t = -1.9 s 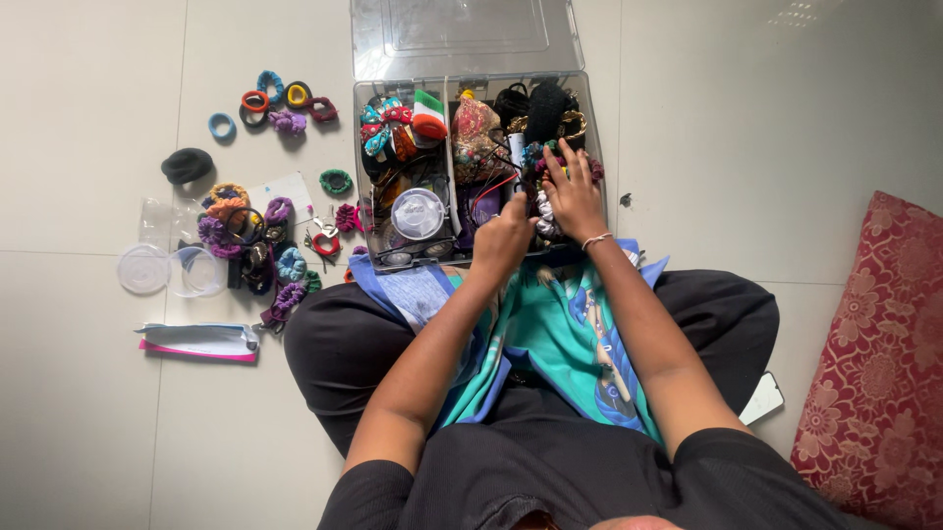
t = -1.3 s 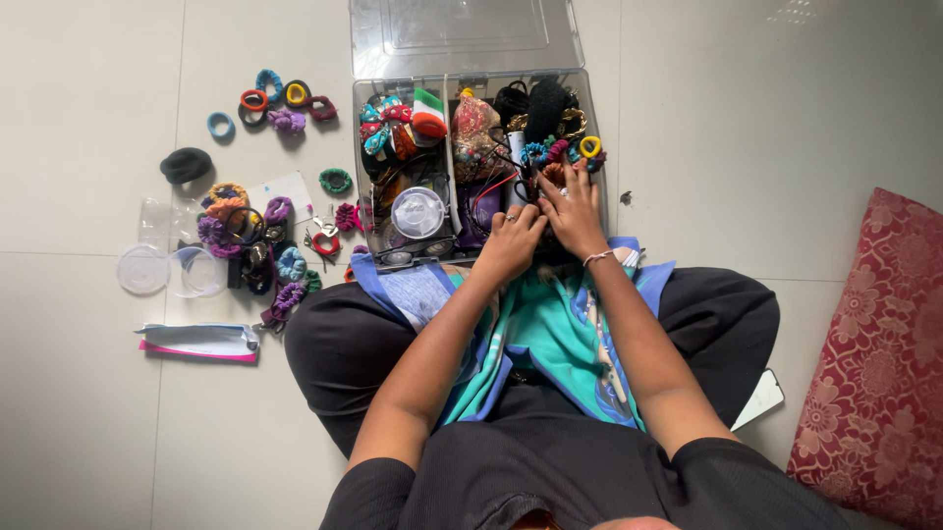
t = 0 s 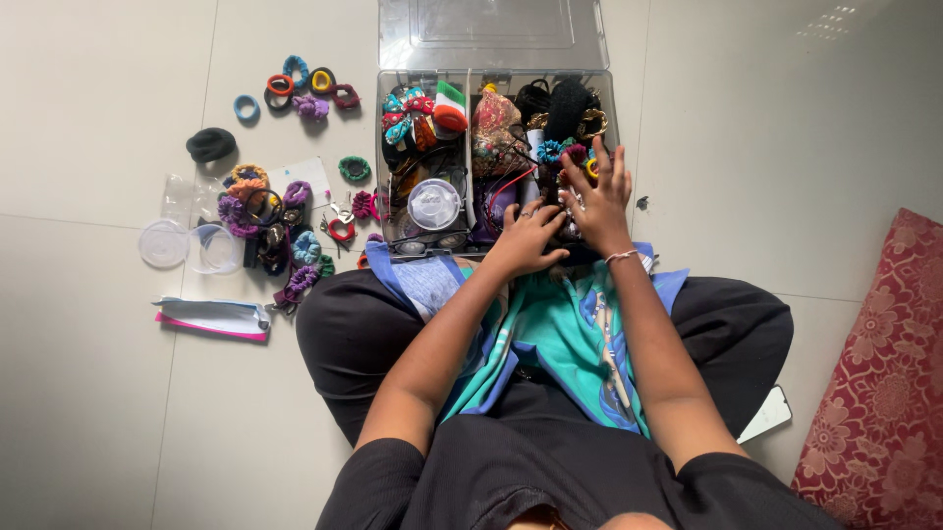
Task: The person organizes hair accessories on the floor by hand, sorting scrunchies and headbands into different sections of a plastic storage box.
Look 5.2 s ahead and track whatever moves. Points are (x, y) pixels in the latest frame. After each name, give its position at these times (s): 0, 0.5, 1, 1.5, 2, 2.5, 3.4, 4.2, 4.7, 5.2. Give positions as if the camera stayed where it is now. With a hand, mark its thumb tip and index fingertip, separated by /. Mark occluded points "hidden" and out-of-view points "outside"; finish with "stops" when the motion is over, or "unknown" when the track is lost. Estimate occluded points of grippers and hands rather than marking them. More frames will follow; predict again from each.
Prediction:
peach scrunchie: (246, 190) (246, 190) (246, 190) (246, 190) (246, 190) (248, 201) (262, 205) stops
left hand: (565, 254)/(561, 215) (542, 236)/(524, 170) (518, 205)/(518, 185) (452, 176)/(457, 166) (363, 180)/(355, 157) (199, 231)/(176, 229) (481, 191)/(483, 179) (488, 193)/(491, 190) (496, 204)/(493, 206) (521, 195)/(516, 171)
right hand: (561, 195)/(563, 162) (548, 202)/(563, 172) (529, 184)/(528, 154) (532, 205)/(530, 200) (387, 213)/(374, 197) (285, 242)/(253, 236) (509, 197)/(504, 187) (527, 201)/(523, 185) (520, 206)/(527, 197) (550, 176)/(545, 179)

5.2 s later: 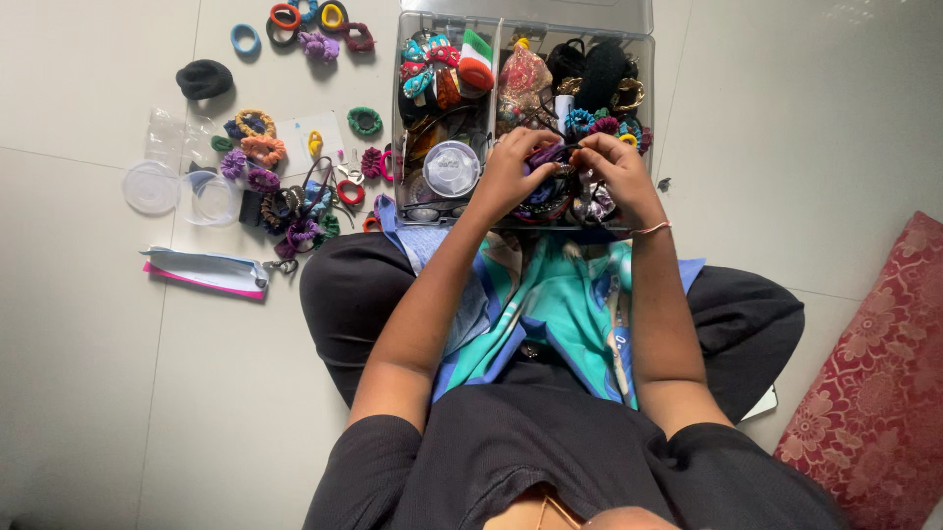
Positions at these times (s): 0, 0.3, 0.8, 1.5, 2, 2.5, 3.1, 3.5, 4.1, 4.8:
left hand: (555, 169)/(553, 142) (523, 138)/(518, 136) (545, 177)/(543, 174) (531, 172)/(535, 172) (579, 238)/(587, 222) (591, 187)/(587, 184) (570, 178)/(570, 175) (579, 189)/(582, 181) (594, 208)/(592, 194) (598, 213)/(606, 200)
right hand: (586, 151)/(579, 154) (603, 139)/(598, 137) (577, 160)/(576, 160) (550, 198)/(540, 182) (609, 210)/(613, 200) (600, 207)/(594, 207) (604, 193)/(602, 183) (595, 194)/(595, 181) (603, 208)/(608, 198) (609, 206)/(614, 198)

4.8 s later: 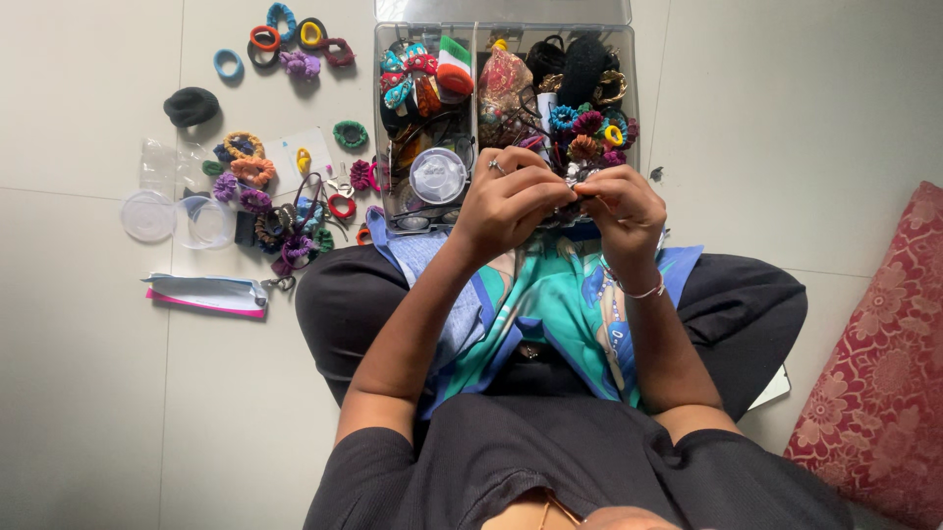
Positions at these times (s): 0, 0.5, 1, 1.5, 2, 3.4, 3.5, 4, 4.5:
black hair tie: (572, 194) (573, 187) (567, 196) (539, 208) (568, 168) (573, 290) (570, 315) (524, 332) (535, 376)
left hand: (564, 205)/(569, 191) (561, 202)/(562, 189) (561, 194)/(563, 178) (548, 192)/(553, 195) (550, 188)/(533, 187) (552, 293)/(558, 271) (553, 316)/(554, 298) (538, 489)/(549, 483) (549, 494)/(548, 466)
right hand: (578, 195)/(581, 187) (583, 192)/(576, 186) (582, 193)/(581, 176) (582, 189)/(578, 184) (595, 182)/(590, 179) (600, 263)/(579, 268) (598, 296)/(579, 299) (600, 513)/(591, 490) (598, 499)/(584, 443)

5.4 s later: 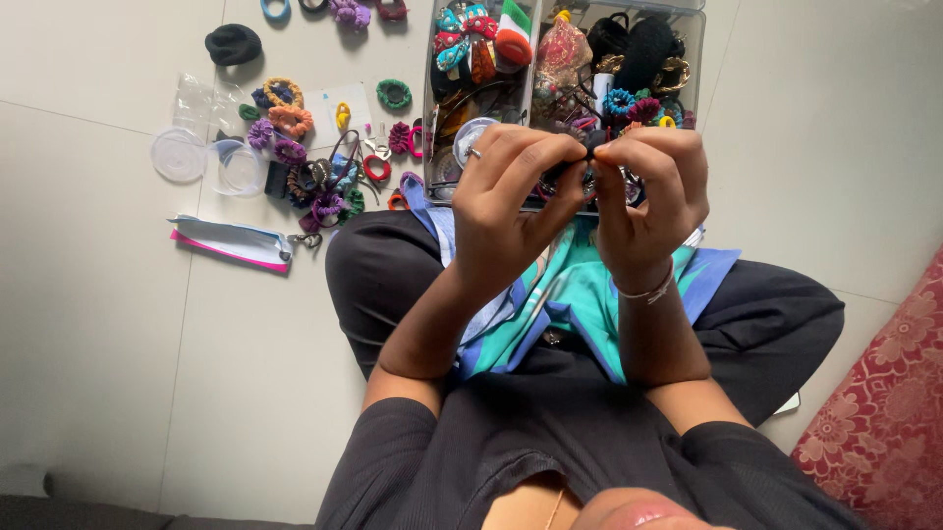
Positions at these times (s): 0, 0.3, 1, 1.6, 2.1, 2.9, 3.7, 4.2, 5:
black hair tie: (586, 150) (592, 148) (598, 167) (590, 183) (599, 176) (576, 161) (454, 104) (570, 119) (514, 188)
left hand: (582, 166)/(571, 147) (586, 168)/(577, 149) (592, 172)/(599, 161) (592, 189)/(586, 163) (598, 190)/(589, 169) (566, 143)/(564, 136) (436, 45)/(438, 52) (554, 132)/(542, 81) (497, 74)/(514, 109)
right hand: (592, 149)/(608, 148) (606, 145)/(612, 149) (594, 161)/(605, 172) (603, 172)/(621, 171) (612, 172)/(626, 172) (585, 158)/(586, 137) (686, 84)/(698, 62) (574, 100)/(560, 94) (496, 234)/(505, 225)

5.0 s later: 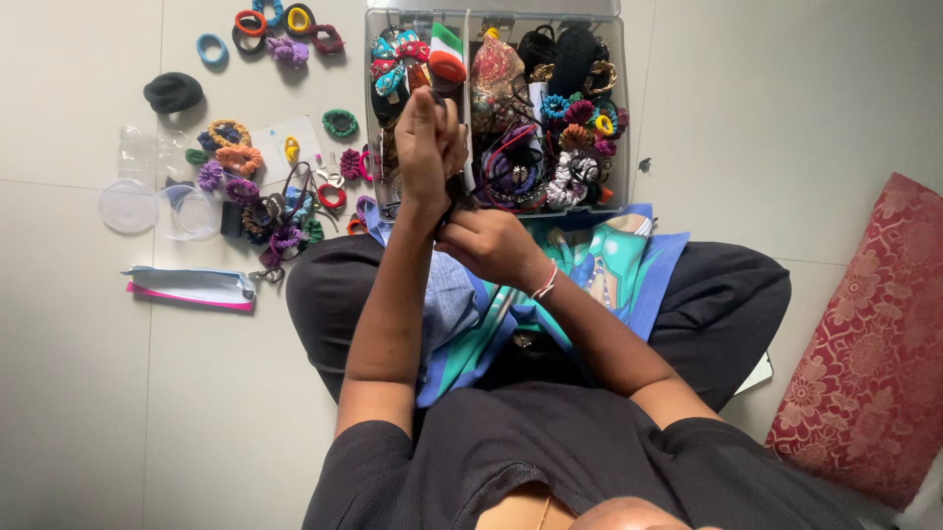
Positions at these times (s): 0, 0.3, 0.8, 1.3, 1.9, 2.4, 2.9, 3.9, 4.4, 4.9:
white card: (286, 146) (286, 146) (286, 146) (286, 146) (286, 146) (286, 146) (286, 146) (286, 146) (286, 146) (282, 96)
black hair tie: (449, 203) (480, 180) (521, 148) (552, 125) (512, 21) hidden hidden hidden hidden hidden
left hand: (413, 99)/(437, 129) (525, 149)/(531, 157) (534, 162)/(534, 185) (500, 130)/(508, 126) (500, 143)/(489, 123) (506, 165)/(481, 116) (507, 164)/(479, 118) (417, 102)/(413, 86) (87, 206)/(90, 194) (114, 178)/(123, 167)
right hand: (440, 250)/(448, 240) (527, 132)/(531, 140) (540, 160)/(527, 153) (580, 103)/(579, 99) (535, 19)/(531, 14) (513, 37)/(510, 42) (492, 29)/(484, 26) (448, 14)/(435, 17) (257, 177)/(222, 150) (263, 109)/(251, 87)

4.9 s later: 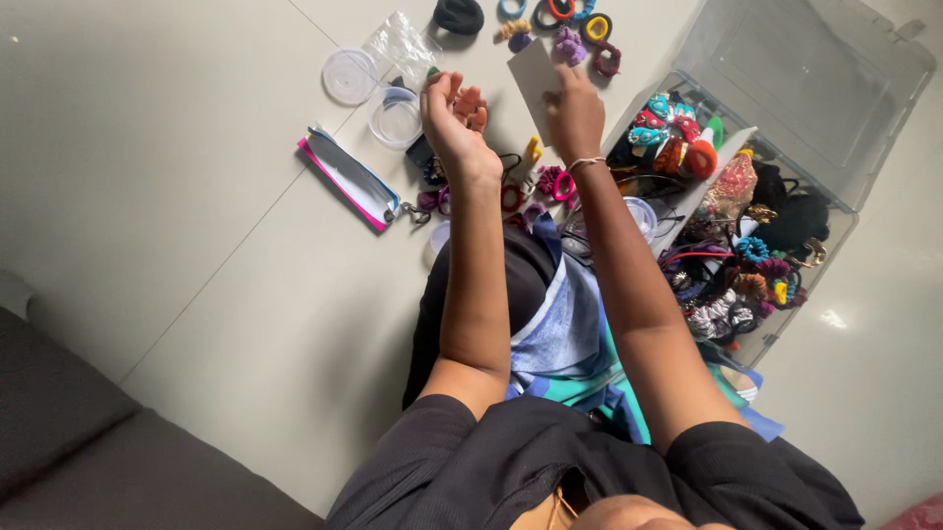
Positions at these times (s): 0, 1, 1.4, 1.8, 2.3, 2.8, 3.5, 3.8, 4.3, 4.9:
white card: (539, 85) (721, 188) (712, 229) (685, 240) (674, 236) (672, 232) (675, 234) (677, 235) (670, 228) (671, 225)
left hand: (442, 83)/(446, 75) (709, 169)/(717, 153) (685, 181)/(683, 167) (651, 224)/(676, 221) (642, 249)/(675, 207) (648, 248)/(683, 204) (667, 232)/(676, 207) (671, 236)/(685, 209) (669, 232)/(680, 208) (667, 238)/(677, 210)
right hand: (548, 97)/(556, 75) (765, 201)/(768, 203) (746, 240)/(770, 246) (706, 248)/(723, 248) (689, 246)/(704, 244) (686, 236)/(698, 235) (692, 236)/(742, 209) (689, 239)/(734, 218) (684, 225)/(712, 211) (682, 241)/(691, 241)

